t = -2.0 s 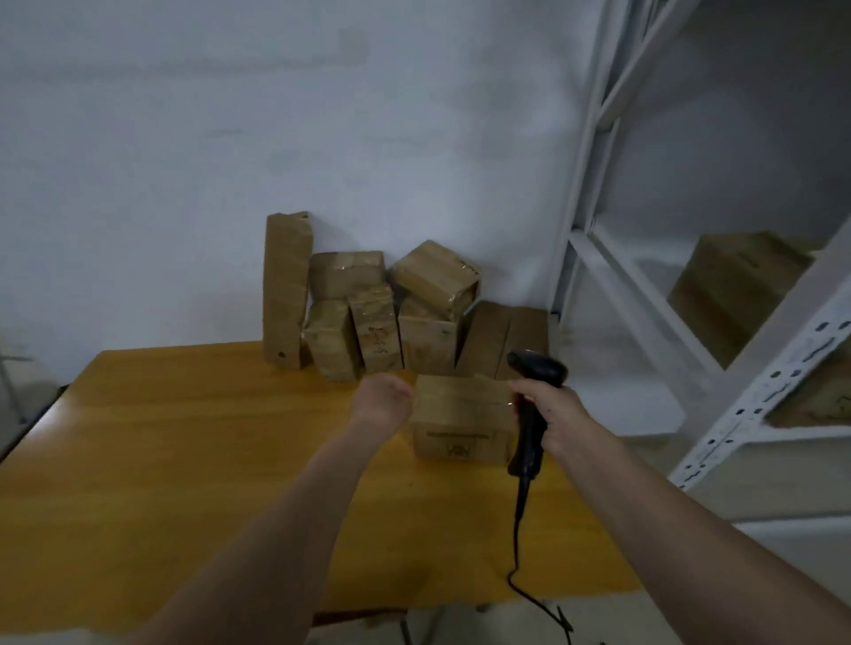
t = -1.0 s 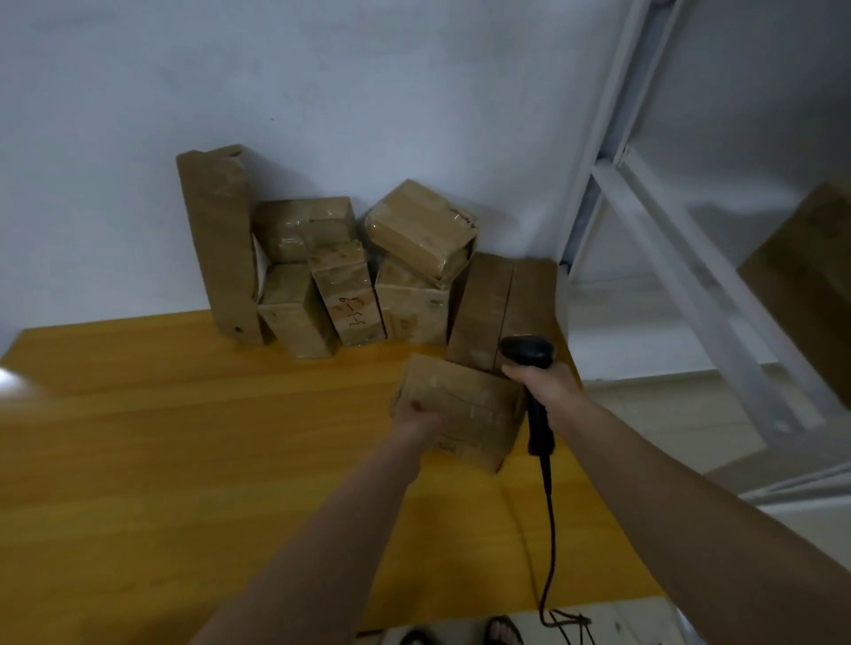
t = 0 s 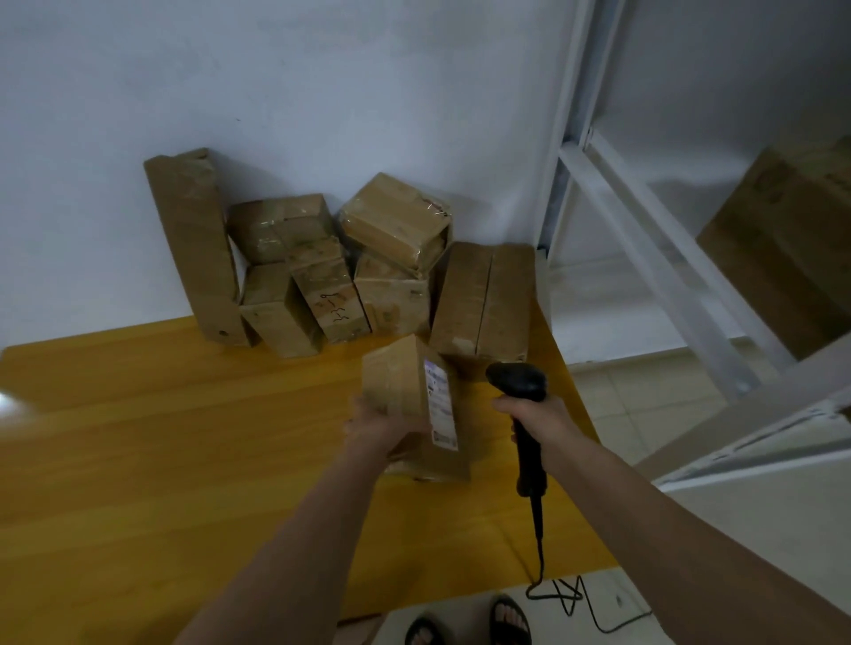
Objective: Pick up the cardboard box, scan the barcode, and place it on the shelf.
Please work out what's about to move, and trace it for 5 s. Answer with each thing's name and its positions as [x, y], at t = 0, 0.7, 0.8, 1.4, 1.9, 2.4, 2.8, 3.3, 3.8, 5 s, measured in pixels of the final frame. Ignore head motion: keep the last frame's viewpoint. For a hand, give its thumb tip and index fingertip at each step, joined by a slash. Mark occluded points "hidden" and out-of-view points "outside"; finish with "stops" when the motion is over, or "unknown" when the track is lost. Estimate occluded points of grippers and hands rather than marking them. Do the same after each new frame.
black corded barcode scanner: [525, 414] [513, 401] [511, 396] [516, 337] [485, 332] [475, 337] [474, 379] [692, 549] hidden hidden
cardboard box with blue-cornered label: [416, 407] [431, 404] [434, 399] [402, 333] [370, 289] [358, 284] [378, 317] [513, 416] outside outside
left hand: [438, 425]/[365, 398] [421, 466]/[398, 402] [423, 463]/[403, 392] [405, 394]/[372, 331] [381, 345]/[345, 278] [373, 341]/[338, 275] [383, 373]/[358, 307] [515, 483]/[476, 383] outside outside
right hand: [487, 404]/[501, 407] [474, 394]/[484, 388] [470, 388]/[479, 383] [467, 325]/[480, 316] [427, 333]/[434, 341] [417, 344]/[420, 349] [424, 374]/[427, 367] [610, 518]/[619, 530] outside unknown

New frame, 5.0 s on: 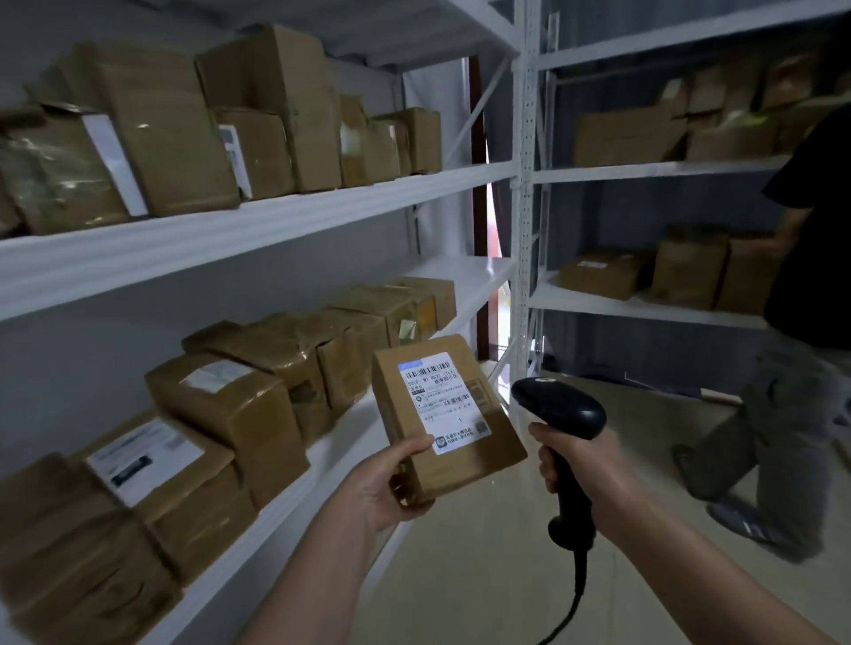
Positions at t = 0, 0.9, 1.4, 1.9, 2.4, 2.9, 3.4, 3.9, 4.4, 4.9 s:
black corded barcode scanner: [566, 442] [551, 240] [534, 153] [501, 153] [490, 173] [486, 228] [397, 356] outside outside outside
cardboard box with blue-cornered label: [444, 415] [513, 198] [506, 108] [482, 129] [473, 129] [477, 128] hidden hidden hidden hidden
left hand: [442, 445]/[429, 449] [502, 201]/[461, 192] [504, 98]/[461, 92] [485, 122]/[459, 93] [471, 122]/[456, 88] [437, 225]/[447, 224] [310, 433]/[334, 425] outside unknown
right hand: [529, 435]/[536, 440] [530, 232]/[535, 224] [521, 143]/[520, 132] [491, 141]/[486, 143] [479, 162]/[476, 163] [473, 225]/[469, 228] [383, 371]/[364, 374] outside outside outside

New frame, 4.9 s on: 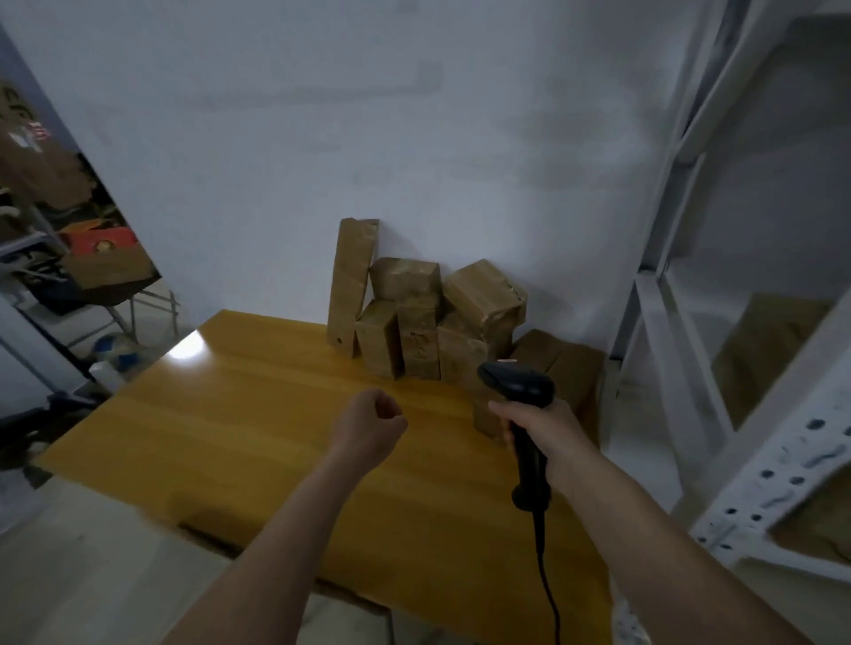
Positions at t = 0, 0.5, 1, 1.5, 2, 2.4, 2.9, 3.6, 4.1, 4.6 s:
black corded barcode scanner: [524, 416] [544, 383] [529, 355] [542, 338] [520, 345] [531, 347] [548, 383] [552, 391] [508, 345] [474, 358]
small taped cardboard box: [484, 297] [484, 297] [484, 297] [479, 292] [470, 295] [478, 298] [498, 379] [491, 377] [464, 336] [454, 329]
left hand: [399, 416]/[397, 418] [452, 360]/[445, 344] [482, 329]/[464, 301] [485, 322]/[478, 289] [491, 312]/[460, 287] [486, 310]/[467, 281] [485, 377]/[484, 371] [491, 396]/[464, 341] [448, 366]/[445, 328] [431, 364]/[431, 321]
right hand: [484, 406]/[499, 420] [510, 370]/[517, 372] [502, 338]/[512, 344] [520, 327]/[524, 331] [501, 334]/[508, 338] [509, 333]/[518, 336] [527, 364]/[537, 371] [528, 378]/[534, 381] [480, 347]/[492, 335] [449, 367]/[464, 350]

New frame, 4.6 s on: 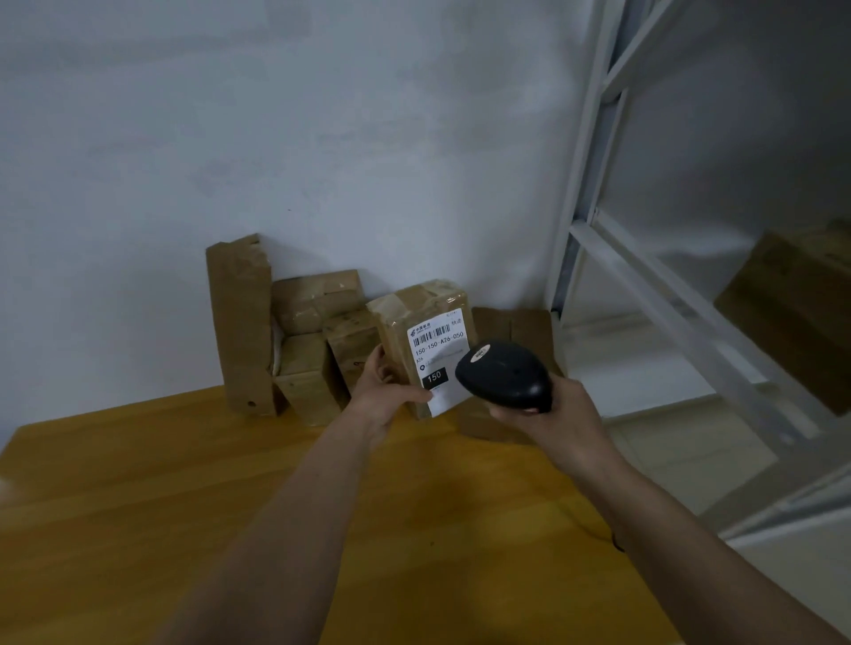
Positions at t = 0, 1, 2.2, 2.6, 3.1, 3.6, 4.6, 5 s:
black corded barcode scanner: [516, 390] outside hidden hidden hidden outside outside outside
small taped cardboard box: [425, 347] [559, 461] outside hidden outside outside outside outside
left hand: [435, 406]/[395, 347] [588, 561]/[490, 445] unknown
right hand: [489, 412]/[495, 383] outside unknown

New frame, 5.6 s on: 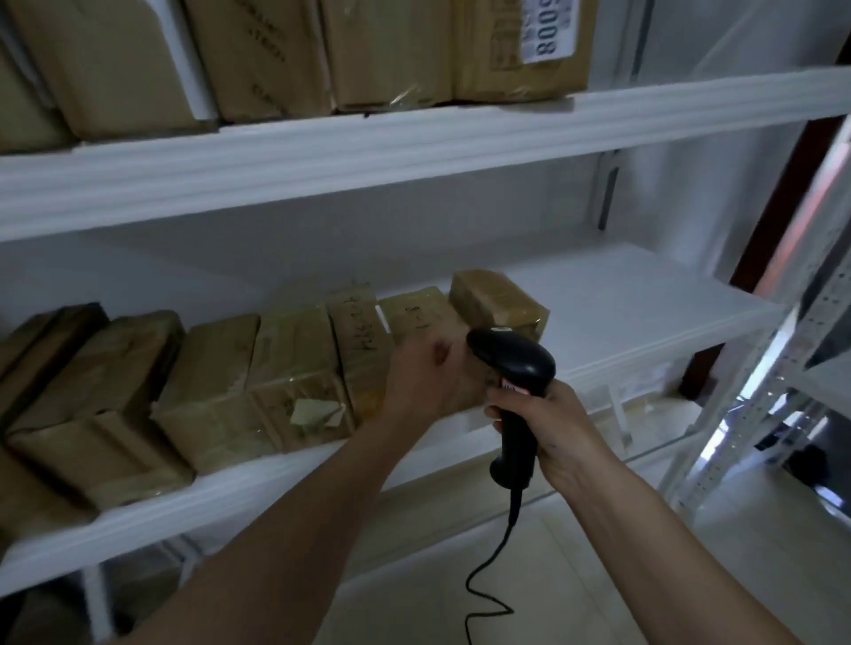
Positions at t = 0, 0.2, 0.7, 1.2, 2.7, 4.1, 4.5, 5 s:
black corded barcode scanner: [515, 394] [408, 430] outside outside outside outside outside outside
left hand: [455, 338]/[458, 366] [347, 420]/[352, 443] outside outside outside outside outside outside
right hand: [486, 396]/[494, 377] [375, 440]/[383, 413] outside outside outside outside outside outside

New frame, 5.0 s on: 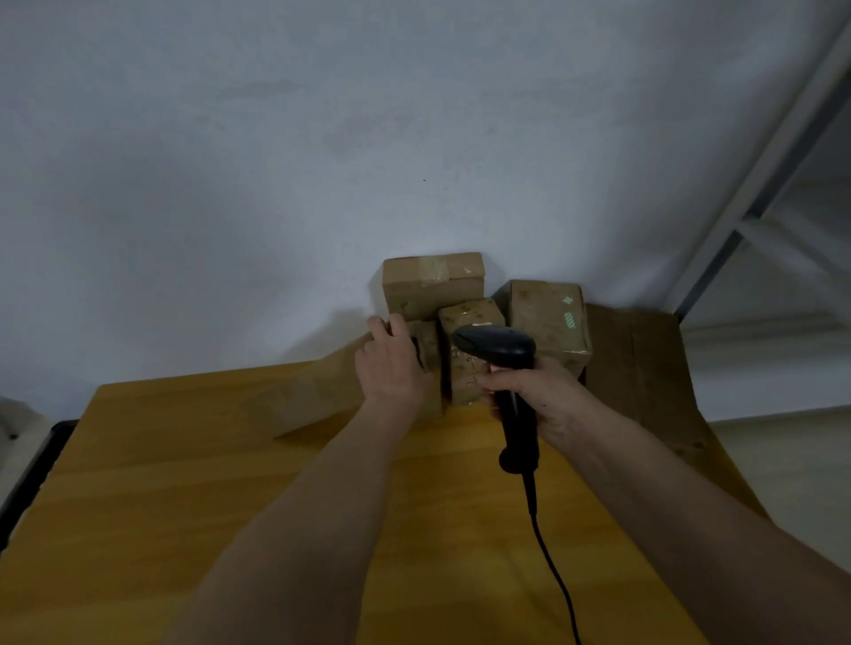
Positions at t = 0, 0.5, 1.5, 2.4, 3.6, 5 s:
black corded barcode scanner: [508, 380] [481, 448] [440, 502] [461, 507] outside hidden
long narrow cardboard box: [332, 386] [374, 454] [382, 484] [384, 470] [408, 437] [708, 608]
left hand: [426, 371]/[397, 329] [393, 591]/[408, 523] [402, 500]/[365, 514] [413, 528]/[367, 508] [410, 622]/[391, 496] outside
right hand: [479, 389]/[478, 377] [451, 460]/[455, 449] [409, 504]/[416, 508] [437, 517]/[440, 513] outside outside

